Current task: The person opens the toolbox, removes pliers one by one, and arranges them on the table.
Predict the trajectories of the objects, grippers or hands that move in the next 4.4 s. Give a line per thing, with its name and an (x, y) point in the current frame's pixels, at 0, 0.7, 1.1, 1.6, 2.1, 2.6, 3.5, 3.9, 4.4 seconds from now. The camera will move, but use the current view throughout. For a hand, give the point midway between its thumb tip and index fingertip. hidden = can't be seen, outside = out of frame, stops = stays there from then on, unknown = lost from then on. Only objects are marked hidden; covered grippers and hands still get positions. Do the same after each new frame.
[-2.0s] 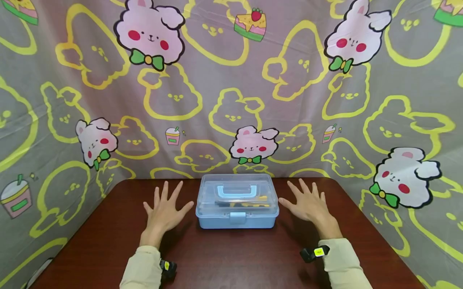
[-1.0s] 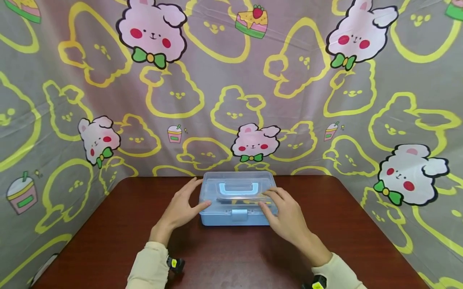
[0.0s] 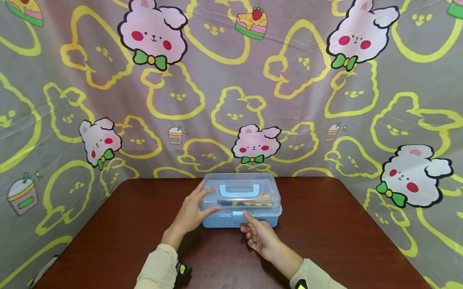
left hand: (217, 199) (218, 200) (218, 200) (217, 199) (218, 199) (215, 198) (200, 213) (204, 212) (204, 204)
right hand: (242, 218) (242, 218) (240, 221) (240, 225) (243, 229) (245, 232) (282, 216) (274, 214) (273, 207)

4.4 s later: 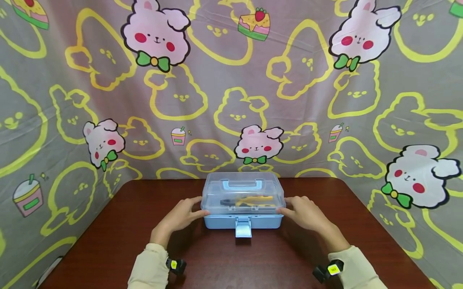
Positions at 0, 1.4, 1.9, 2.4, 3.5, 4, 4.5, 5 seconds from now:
left hand: (206, 205) (205, 191) (205, 191) (204, 190) (204, 162) (205, 167) (206, 173) (208, 180)
right hand: (277, 208) (280, 194) (281, 195) (281, 193) (280, 162) (276, 164) (272, 170) (271, 182)

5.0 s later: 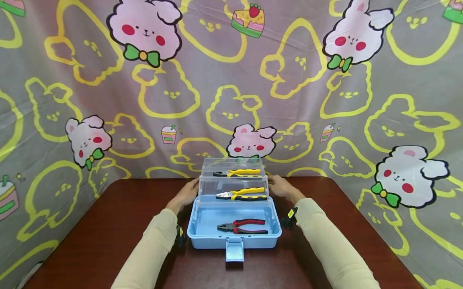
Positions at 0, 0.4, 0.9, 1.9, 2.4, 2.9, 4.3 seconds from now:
yellow and black pliers: (237, 173) (237, 173) (237, 173) (237, 173) (232, 176) (234, 174) (276, 166)
left hand: (200, 180) (200, 181) (194, 183) (202, 221) stops
right hand: (264, 181) (262, 183) (271, 169) (237, 174) (237, 178) (238, 177) (281, 169)

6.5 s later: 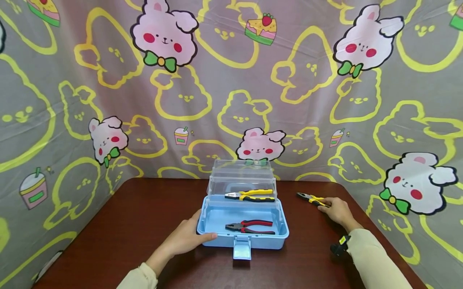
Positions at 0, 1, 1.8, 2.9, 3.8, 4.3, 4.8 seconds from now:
yellow and black pliers: (317, 201) (328, 204) stops
yellow and black pliers: (249, 195) (249, 195) (249, 195) (249, 195) (249, 194) (251, 191) (261, 189)
right hand: (320, 206) (296, 186) (265, 187) (253, 196) (252, 194) (256, 191) (267, 189)

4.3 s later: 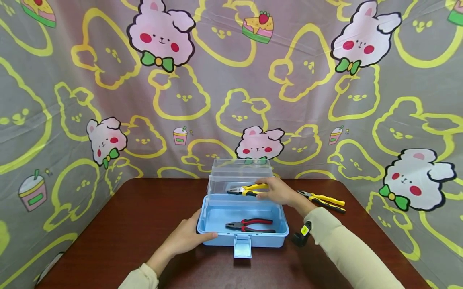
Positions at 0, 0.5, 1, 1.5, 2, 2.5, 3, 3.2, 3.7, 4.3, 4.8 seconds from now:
yellow and black pliers: (250, 190) (260, 187) (278, 188) (297, 191) (309, 195) (317, 205) (321, 211) (322, 212) (323, 214) stops
right hand: (255, 189) (266, 188) (282, 189) (300, 192) (311, 197) (319, 206) (323, 212) (323, 212) (323, 216) (317, 209) (303, 203)

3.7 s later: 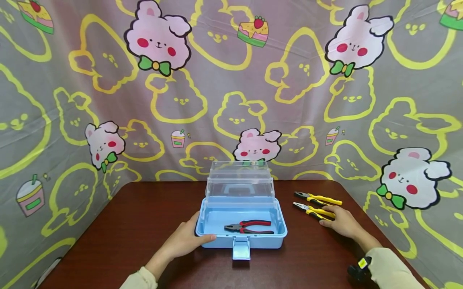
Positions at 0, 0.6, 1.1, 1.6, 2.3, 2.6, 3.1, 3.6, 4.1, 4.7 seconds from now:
right hand: (321, 216) (315, 209) (301, 204) (288, 203) (273, 206) (265, 210) (253, 219) (249, 224) (252, 231) (246, 229)

